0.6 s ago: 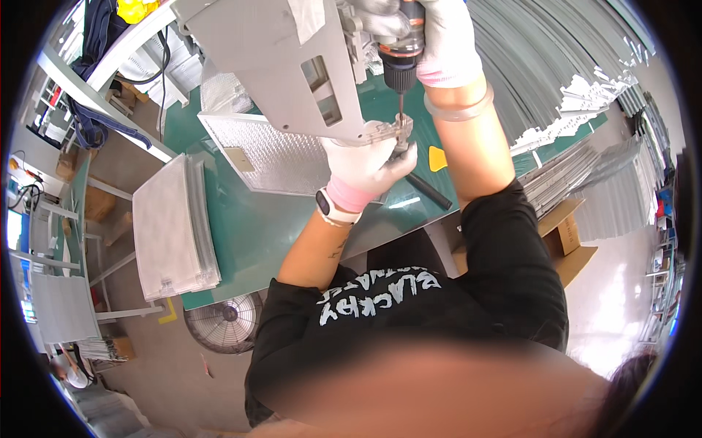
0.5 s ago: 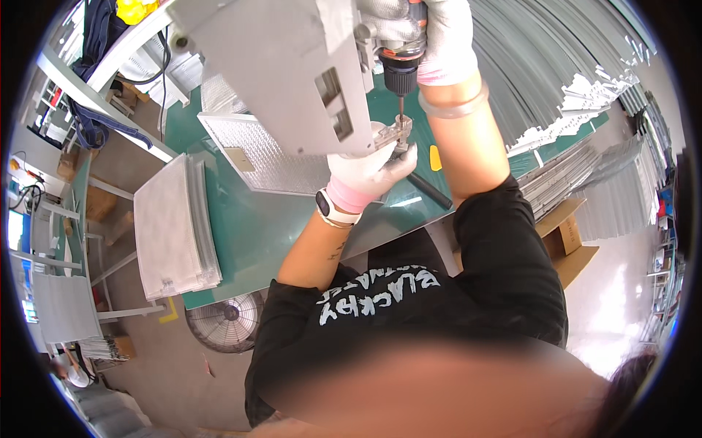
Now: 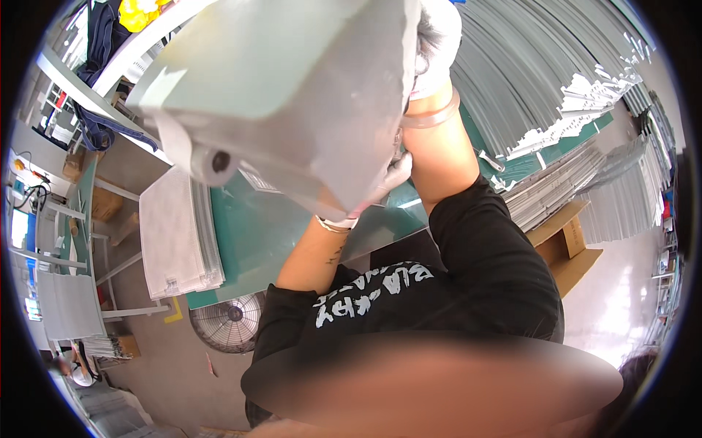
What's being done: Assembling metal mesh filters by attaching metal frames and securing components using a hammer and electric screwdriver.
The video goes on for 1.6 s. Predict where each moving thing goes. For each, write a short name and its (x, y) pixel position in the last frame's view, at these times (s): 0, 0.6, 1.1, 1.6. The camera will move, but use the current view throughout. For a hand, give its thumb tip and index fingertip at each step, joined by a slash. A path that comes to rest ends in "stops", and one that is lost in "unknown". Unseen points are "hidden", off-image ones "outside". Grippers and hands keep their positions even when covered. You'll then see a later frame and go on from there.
metal-framed mesh filter: (263, 181) (307, 214) (343, 256) (383, 276)
black and orange electric screwdriver: (411, 43) (435, 34) (387, 87) (371, 188)
left hand: (400, 158)/(399, 148) (364, 274)/(345, 276) (300, 226)/(271, 200) (365, 271)/(355, 265)
right hand: (408, 4)/(370, 19) outside outside (435, 140)/(348, 45)

